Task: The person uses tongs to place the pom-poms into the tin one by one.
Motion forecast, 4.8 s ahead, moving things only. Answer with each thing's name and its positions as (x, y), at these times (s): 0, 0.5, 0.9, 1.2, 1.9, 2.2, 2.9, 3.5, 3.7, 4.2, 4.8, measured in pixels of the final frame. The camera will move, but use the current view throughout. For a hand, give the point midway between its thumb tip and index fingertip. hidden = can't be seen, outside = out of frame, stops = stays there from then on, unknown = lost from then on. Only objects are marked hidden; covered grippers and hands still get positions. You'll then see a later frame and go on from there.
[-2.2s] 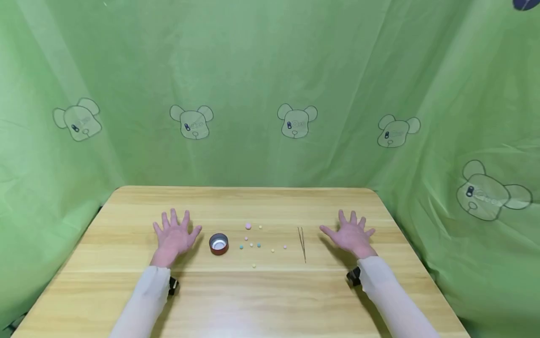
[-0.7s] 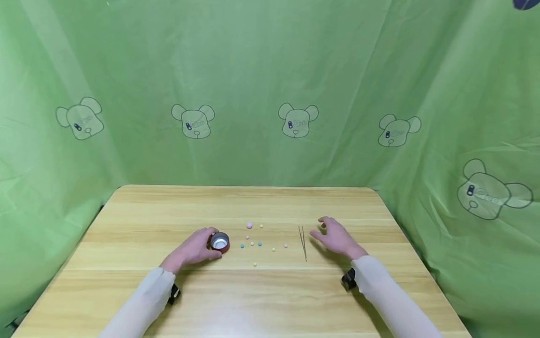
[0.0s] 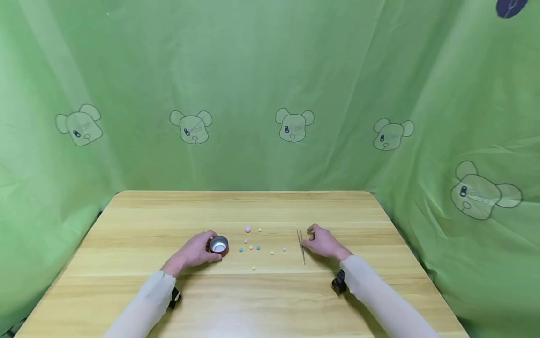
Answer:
metal tweezer tongs: (301, 247) (301, 246) (303, 245) (303, 245) (305, 240) (305, 239) (301, 245) (300, 247) (300, 247) (298, 245) (286, 236)
small pink pom-pom: (284, 250) (284, 250) (284, 250) (284, 250) (284, 250) (284, 250) (284, 250) (284, 250) (286, 248) (283, 246) (271, 237)
right hand: (317, 234) (312, 239) (313, 239) (313, 239) (314, 240) (313, 240) (309, 245) (308, 247) (309, 247) (307, 245) (295, 236)

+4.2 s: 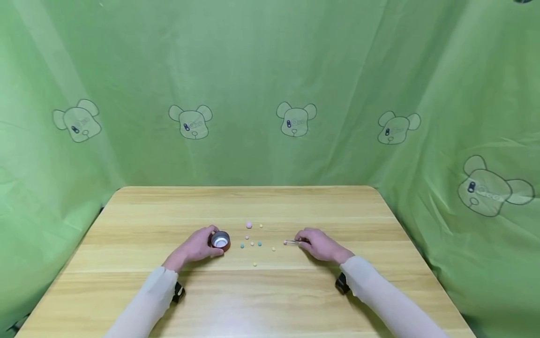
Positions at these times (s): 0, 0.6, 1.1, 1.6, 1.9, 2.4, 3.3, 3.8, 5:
metal tweezer tongs: (300, 241) (288, 232) (278, 231) (264, 228) (258, 228) (243, 232) (238, 233) (237, 233) (288, 244)
small pink pom-pom: (285, 242) (273, 234) (263, 232) (249, 228) (243, 228) (229, 234) (223, 238) (220, 242) (220, 242)
right hand: (309, 242) (297, 233) (288, 232) (275, 228) (267, 228) (254, 231) (248, 233) (248, 232) (299, 245)

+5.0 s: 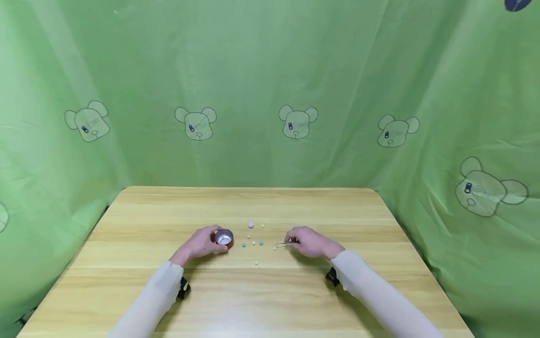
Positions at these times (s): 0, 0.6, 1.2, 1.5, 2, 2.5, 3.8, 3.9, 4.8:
metal tweezer tongs: (289, 243) (289, 245) (288, 245) (289, 245) (291, 245) (291, 245) (246, 227) (244, 228) (240, 232)
small yellow pom-pom: (274, 248) (274, 248) (274, 248) (274, 248) (274, 248) (278, 247) (232, 229) (230, 230) (225, 237)
right hand: (299, 244) (299, 247) (298, 245) (300, 245) (300, 246) (301, 245) (258, 227) (256, 228) (251, 232)

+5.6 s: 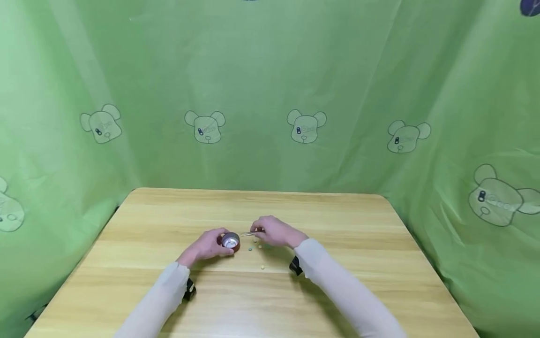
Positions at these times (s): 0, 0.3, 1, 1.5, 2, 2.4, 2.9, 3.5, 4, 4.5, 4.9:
metal tweezer tongs: (255, 232) (270, 235) (277, 255) (276, 257) (275, 258) (276, 259) (276, 250) (268, 235) (254, 228) (248, 232) (246, 233)
small yellow pom-pom: (262, 267) (262, 267) (262, 267) (262, 267) (262, 267) (264, 265) (263, 255) (254, 238) (240, 231) (235, 235) (232, 239)
right hand: (266, 233) (279, 236) (289, 256) (287, 259) (286, 261) (287, 261) (287, 252) (278, 236) (264, 229) (258, 233) (256, 234)

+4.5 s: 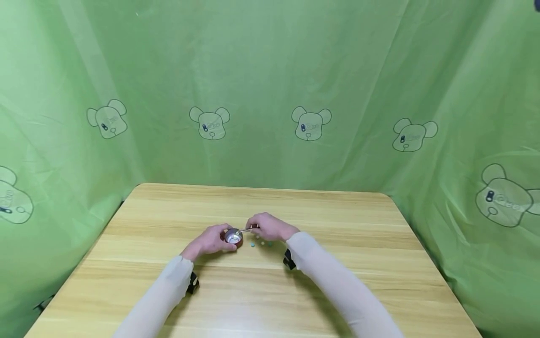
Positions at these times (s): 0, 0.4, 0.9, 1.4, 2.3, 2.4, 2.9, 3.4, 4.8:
metal tweezer tongs: (251, 229) (249, 230) (249, 230) (268, 227) (284, 238) (284, 239) (284, 240) (283, 241) (276, 232)
right hand: (261, 230) (259, 231) (259, 230) (277, 229) (296, 240) (296, 240) (295, 241) (295, 243) (287, 233)

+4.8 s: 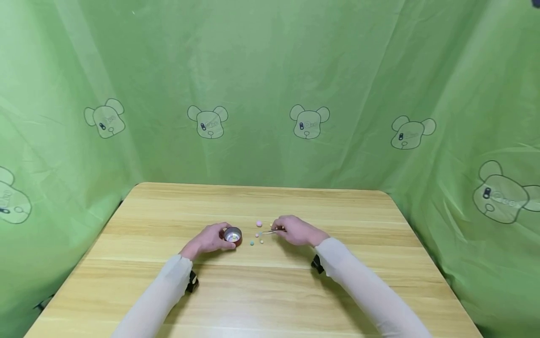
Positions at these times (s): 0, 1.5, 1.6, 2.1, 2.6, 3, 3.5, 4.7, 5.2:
metal tweezer tongs: (275, 230) (247, 229) (247, 229) (250, 228) (253, 227) (258, 227) (273, 232) (275, 237) (274, 232)
small teal pom-pom: (262, 235) (233, 234) (233, 235) stops
right hand: (286, 231) (260, 228) (260, 229) (262, 228) (266, 228) (270, 227) (286, 233) (286, 238) (284, 233)

